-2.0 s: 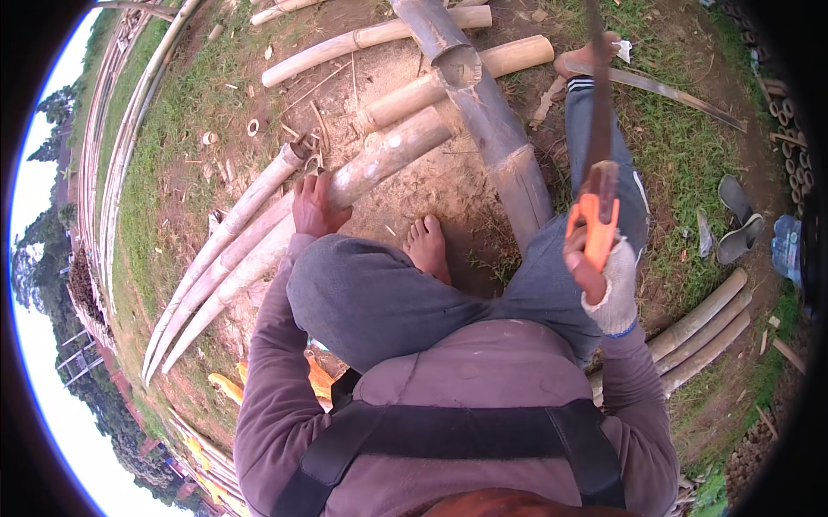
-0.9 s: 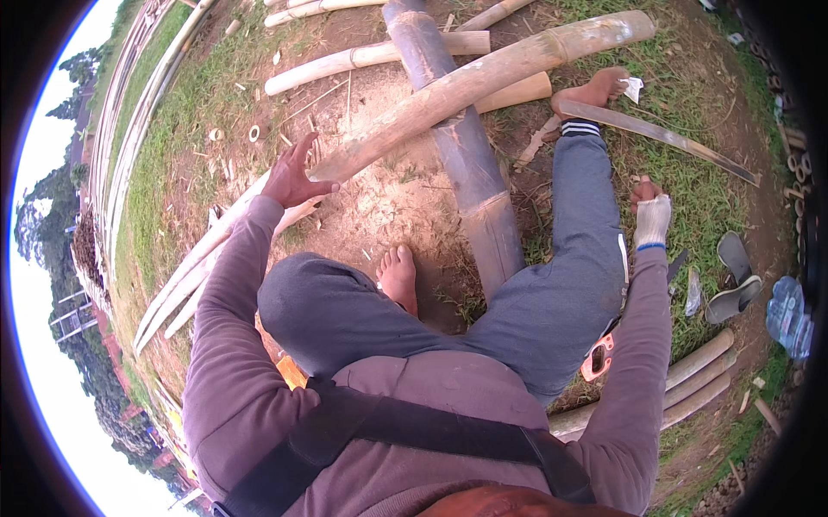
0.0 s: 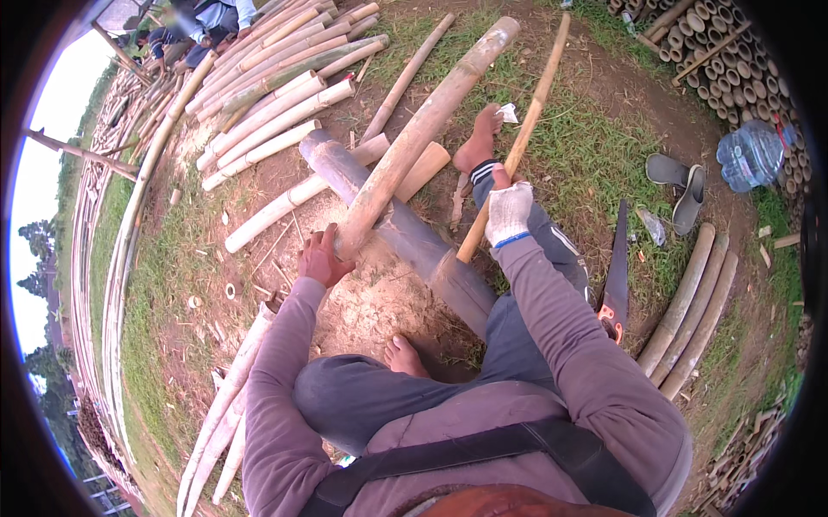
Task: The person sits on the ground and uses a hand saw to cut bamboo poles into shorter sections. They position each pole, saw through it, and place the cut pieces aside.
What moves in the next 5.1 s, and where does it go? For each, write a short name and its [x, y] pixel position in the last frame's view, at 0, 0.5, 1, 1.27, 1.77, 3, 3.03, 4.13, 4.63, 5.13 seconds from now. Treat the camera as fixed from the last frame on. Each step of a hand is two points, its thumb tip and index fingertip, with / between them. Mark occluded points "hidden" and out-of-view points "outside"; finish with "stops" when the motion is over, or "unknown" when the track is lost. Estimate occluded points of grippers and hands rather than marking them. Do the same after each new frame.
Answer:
hand saw with orange handle: [617, 278] [617, 278] [617, 278] [620, 280] [617, 283] [618, 290] [619, 291] [533, 296] [408, 310] [399, 310]
long thick bamboo pole: [347, 240] [351, 241] [364, 220] [374, 217] [368, 227] [364, 241] [366, 241] [331, 275] [349, 250] [342, 263]
flat split bamboo strip: [520, 142] [467, 111] [439, 119] [432, 112] [431, 107] [425, 117] [427, 116] [362, 186] [390, 155] [393, 156]
left hand: [353, 259]/[331, 220] [400, 219]/[403, 214] [382, 220]/[376, 193] [373, 221]/[367, 196] [369, 219]/[360, 193] [368, 223]/[358, 197] [367, 222]/[357, 195] [352, 211]/[341, 193] [359, 218]/[346, 199] [366, 211]/[354, 193]
right hand: [498, 163]/[494, 173] [402, 186]/[422, 188] [580, 243]/[590, 238] [593, 302]/[600, 304] [590, 314]/[596, 313] [589, 329]/[599, 330] [588, 329]/[598, 330] [594, 336]/[595, 312] [463, 353]/[463, 337] [456, 345]/[454, 331]

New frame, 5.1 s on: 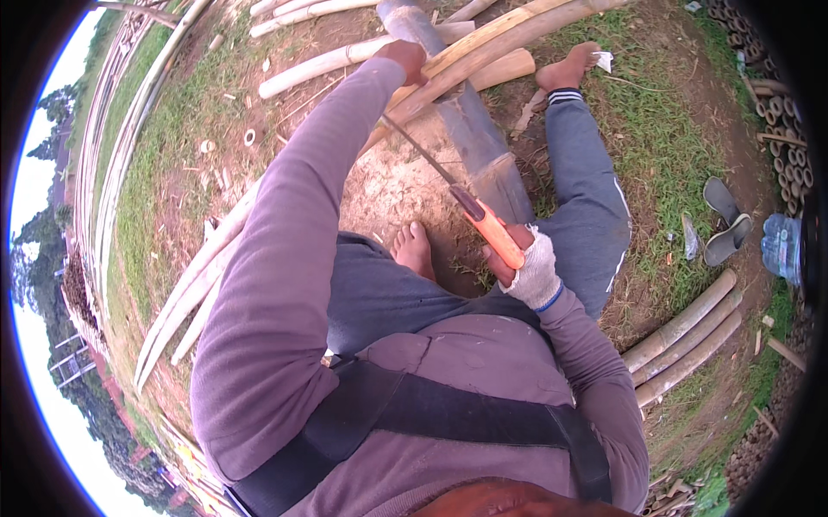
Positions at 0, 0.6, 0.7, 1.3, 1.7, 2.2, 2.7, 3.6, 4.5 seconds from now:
hand saw with orange handle: [450, 184] [432, 175] [434, 175] [416, 161] [397, 135] [387, 129] [474, 184] [454, 122] [453, 138]
long thick bamboo pole: [386, 127] [368, 138] [369, 138] [370, 140] [373, 139] [378, 134] [329, 167] [338, 154] [337, 155]
flat split bamboo strip: [472, 43] [441, 55] [442, 56] [427, 68] [431, 68] [444, 54] [598, 99] stops
left hand: [424, 86]/[415, 66] [409, 84]/[405, 66] [409, 85]/[404, 67] [411, 84]/[406, 66] [414, 81]/[409, 64] [419, 78]/[410, 62] [571, 109]/[563, 75] [380, 145]/[372, 116] [378, 147]/[369, 121]
right hand: [487, 249]/[490, 234] [467, 243]/[470, 226] [467, 245]/[470, 227] [450, 241]/[458, 225] [444, 220]/[448, 206] [426, 212]/[437, 197] [477, 221]/[485, 216] [488, 186]/[503, 157] [493, 198]/[503, 167]

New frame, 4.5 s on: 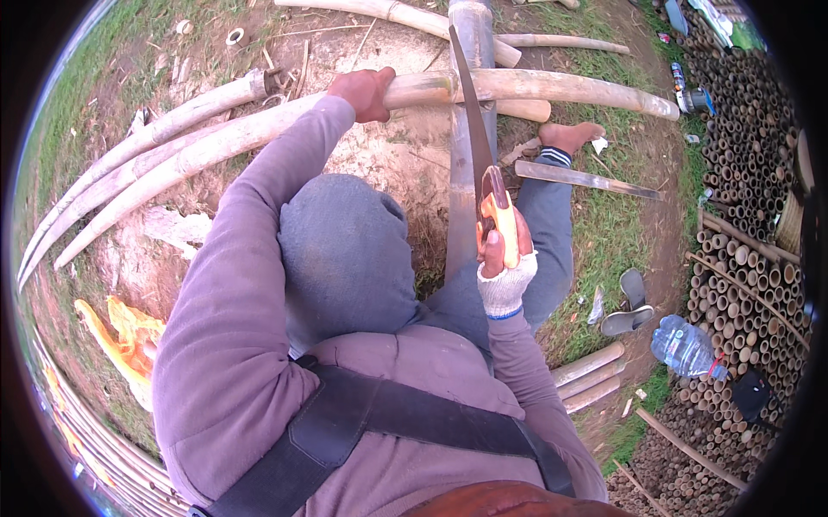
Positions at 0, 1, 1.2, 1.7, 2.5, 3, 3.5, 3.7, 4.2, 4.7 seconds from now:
hand saw with orange handle: [481, 153] [483, 153] [482, 149] [488, 187] [477, 80] [478, 80] [479, 92] [480, 137] [466, 127] [469, 130]
right hand: [493, 225]/[508, 200] [499, 224]/[509, 200] [501, 225]/[509, 202] [496, 258]/[507, 231] [498, 134]/[504, 122] [494, 131]/[500, 121] [494, 158]/[502, 146] [498, 209]/[509, 187] [482, 200]/[496, 188] [486, 201]/[495, 203]

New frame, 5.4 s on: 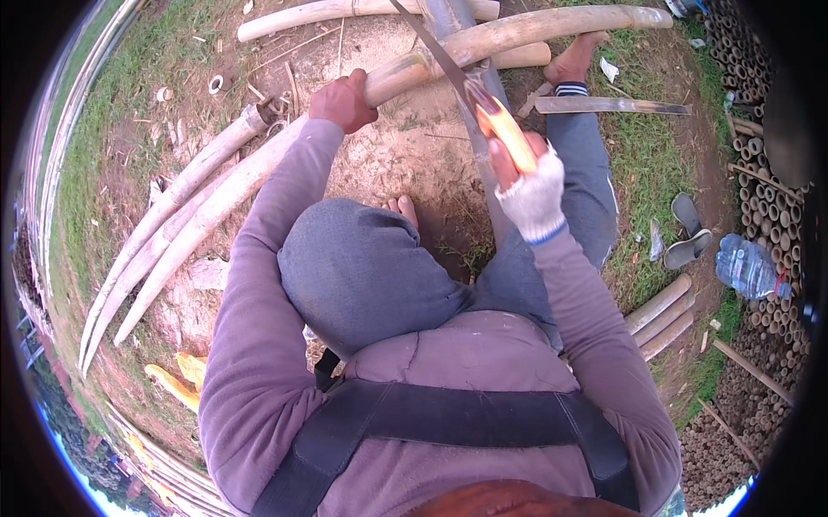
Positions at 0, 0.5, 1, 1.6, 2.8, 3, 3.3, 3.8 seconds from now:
hand saw with orange handle: [462, 83] [461, 71] [460, 81] [454, 85] [480, 130] [459, 90] [478, 131] [484, 141]
right hand: [495, 154]/[506, 150] [494, 136]/[505, 127] [489, 148]/[503, 144] [484, 148]/[497, 142] [509, 203]/[518, 196] [496, 165]/[508, 159] [506, 202]/[516, 198] [517, 218]/[526, 215]

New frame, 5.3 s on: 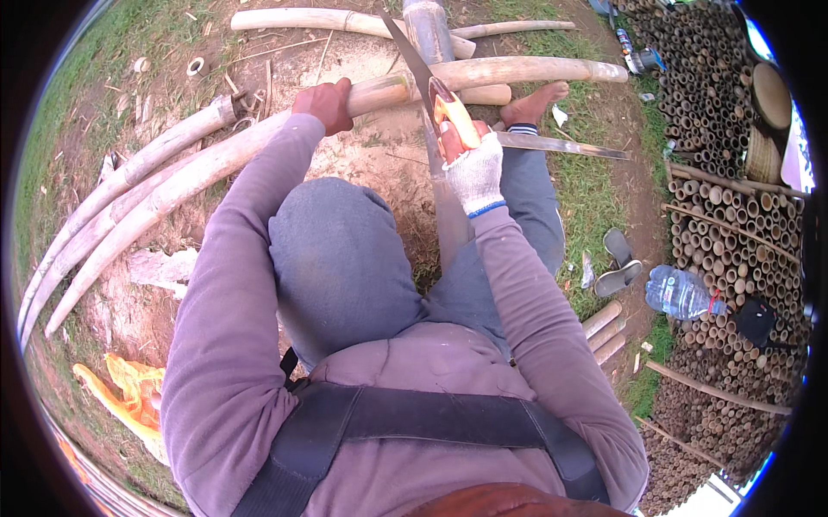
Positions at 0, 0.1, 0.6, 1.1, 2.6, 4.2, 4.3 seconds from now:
hand saw with orange handle: [426, 81] [431, 75] [432, 74] [434, 73] [441, 102] [455, 143] [448, 116]
right hand: [444, 125]/[455, 126] [448, 123]/[462, 116] [453, 111]/[463, 94] [456, 141]/[469, 116] [458, 160]/[466, 138] [469, 207]/[485, 178] [460, 177]/[476, 150]

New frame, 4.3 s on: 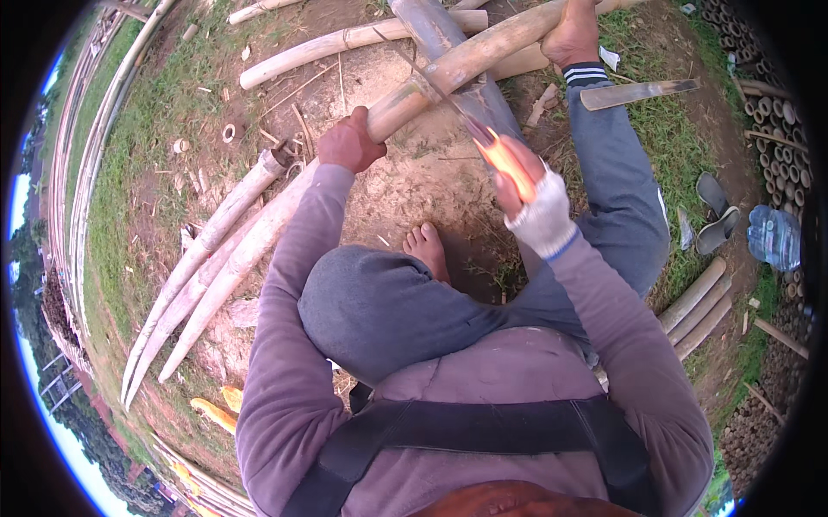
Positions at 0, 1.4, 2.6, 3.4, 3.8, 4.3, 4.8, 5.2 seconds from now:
hand saw with orange handle: [461, 114] [493, 166] [486, 149] [433, 82] [422, 66] [441, 93] [465, 125] [507, 181]
right hand: [497, 177]/[506, 140] [543, 254]/[554, 214] [531, 223]/[540, 181] [467, 128]/[475, 100] [455, 96]/[458, 72] [481, 139]/[484, 110] [510, 186]/[514, 151] [553, 263]/[562, 220]

